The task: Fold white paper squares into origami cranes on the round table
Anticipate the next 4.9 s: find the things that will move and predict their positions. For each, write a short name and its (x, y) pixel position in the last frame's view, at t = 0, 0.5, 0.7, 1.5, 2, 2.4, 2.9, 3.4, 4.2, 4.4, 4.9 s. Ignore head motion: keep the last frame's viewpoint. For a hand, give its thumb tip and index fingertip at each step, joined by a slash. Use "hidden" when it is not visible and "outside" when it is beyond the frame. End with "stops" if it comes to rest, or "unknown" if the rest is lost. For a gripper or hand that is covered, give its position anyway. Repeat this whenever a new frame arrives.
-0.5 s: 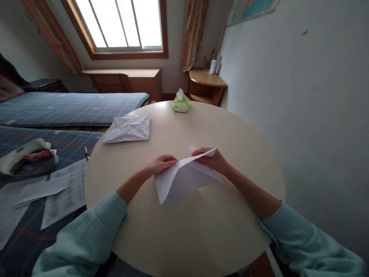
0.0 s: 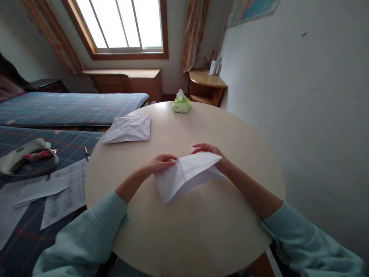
white origami paper: (184, 174) (181, 164) (180, 167) (182, 180) (182, 166) (187, 151) (181, 155) (182, 156) (182, 161) stops
left hand: (179, 164)/(179, 162) (176, 153)/(174, 149) (176, 156)/(176, 147) (180, 161)/(179, 160) (177, 155)/(175, 152) (179, 160)/(182, 150) (181, 164)/(181, 152) (184, 167)/(183, 158) (184, 168)/(187, 165) (184, 168)/(188, 163) (184, 165)/(186, 163)
right hand: (198, 156)/(193, 148) (189, 166)/(186, 151) (195, 164)/(184, 155) (188, 169)/(184, 160) (191, 160)/(188, 151) (196, 151)/(194, 146) (190, 159)/(188, 151) (183, 170)/(184, 147) (190, 159)/(184, 153) (191, 159)/(188, 158) (194, 155)/(191, 153)

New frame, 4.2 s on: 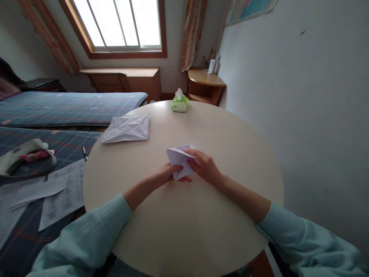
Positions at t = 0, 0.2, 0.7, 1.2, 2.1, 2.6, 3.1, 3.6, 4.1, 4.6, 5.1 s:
left hand: (184, 168)/(187, 165) (184, 168)/(188, 163) (184, 164)/(186, 163) (184, 167)/(186, 165) (186, 172)/(189, 166) (190, 178)/(191, 162) (192, 174)/(190, 163) (189, 168)/(190, 169) (189, 172)/(187, 170) (189, 171)/(188, 167) (184, 166)/(186, 168)
right hand: (190, 159)/(184, 153) (191, 158)/(189, 158) (195, 155)/(192, 153) (194, 158)/(187, 153) (191, 162)/(190, 166) (193, 161)/(192, 150) (200, 153)/(199, 150) (192, 161)/(196, 146) (189, 166)/(188, 145) (193, 170)/(193, 163) (194, 158)/(195, 157)

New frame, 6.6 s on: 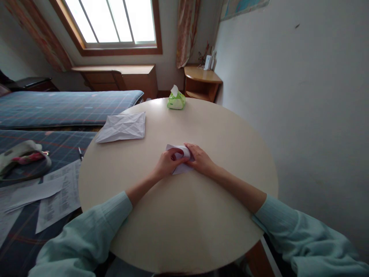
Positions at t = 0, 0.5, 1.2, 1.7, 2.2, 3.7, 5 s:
white origami paper: (180, 158) (179, 158) (181, 162) (182, 165) (182, 165) (184, 166) (186, 158)
left hand: (187, 159)/(183, 154) (182, 154)/(183, 153) (185, 156)/(175, 144) (178, 155)/(183, 153) (185, 159)/(182, 146) (173, 156)/(174, 158) (181, 161)/(174, 160)
right hand: (183, 160)/(183, 145) (182, 161)/(182, 146) (185, 161)/(180, 148) (184, 164)/(184, 150) (185, 164)/(190, 158) (185, 157)/(182, 151) (191, 150)/(191, 148)

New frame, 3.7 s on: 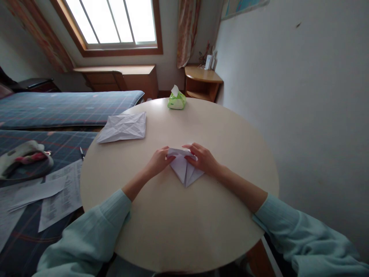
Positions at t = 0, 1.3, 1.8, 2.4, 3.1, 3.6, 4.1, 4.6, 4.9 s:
white origami paper: (185, 165) (187, 158) (186, 159) (191, 161) (188, 165) stops
left hand: (174, 156)/(175, 157) (182, 161)/(175, 159) (178, 157)/(175, 159) (184, 164)/(190, 161) (178, 154)/(177, 157) (179, 160)/(183, 158) stops
right hand: (186, 157)/(183, 150) (192, 150)/(192, 148) (191, 151)/(191, 148) (190, 152)/(190, 148) (189, 156)/(187, 148) (193, 155)/(189, 154) (194, 156)/(195, 158) stops

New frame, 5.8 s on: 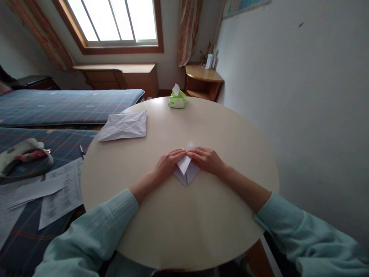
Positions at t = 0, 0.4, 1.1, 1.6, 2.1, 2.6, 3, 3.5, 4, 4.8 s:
left hand: (178, 159)/(188, 154) (181, 164)/(189, 155) (182, 158)/(188, 156) (180, 151)/(171, 162) (178, 149)/(171, 160) (182, 159)/(186, 154) (181, 156)/(185, 153) (185, 157)/(187, 157) (184, 157)/(185, 158) (185, 156)/(183, 159)
right hand: (190, 159)/(188, 158) (192, 157)/(189, 157) (193, 156)/(193, 157) (192, 156)/(189, 151) (190, 154)/(194, 159) (191, 154)/(194, 160) (187, 158)/(187, 149) (184, 161)/(185, 146) (194, 154)/(196, 158) (195, 151)/(195, 154)

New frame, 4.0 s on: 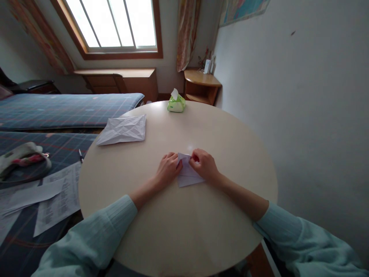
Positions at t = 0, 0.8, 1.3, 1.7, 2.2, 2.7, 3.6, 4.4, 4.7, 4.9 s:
white origami paper: (188, 171) (188, 169) (180, 171) (181, 174) (181, 173) (182, 166) (182, 172) (179, 175) stops
left hand: (182, 161)/(183, 162) (183, 160)/(181, 163) (179, 161)/(179, 158) (180, 162)/(180, 160) (180, 161)/(178, 159) (182, 161)/(179, 161) (176, 162)/(177, 161) (168, 167)/(181, 169) (178, 179)/(185, 165) (179, 180)/(184, 159)
right hand: (192, 158)/(194, 162) (192, 155)/(193, 158) (189, 158)/(186, 157) (185, 163)/(185, 164) (187, 161)/(186, 162) (187, 159)/(186, 160) (190, 161)/(188, 161) (188, 171)/(185, 173) (182, 174)/(182, 168) (181, 170)/(178, 162)

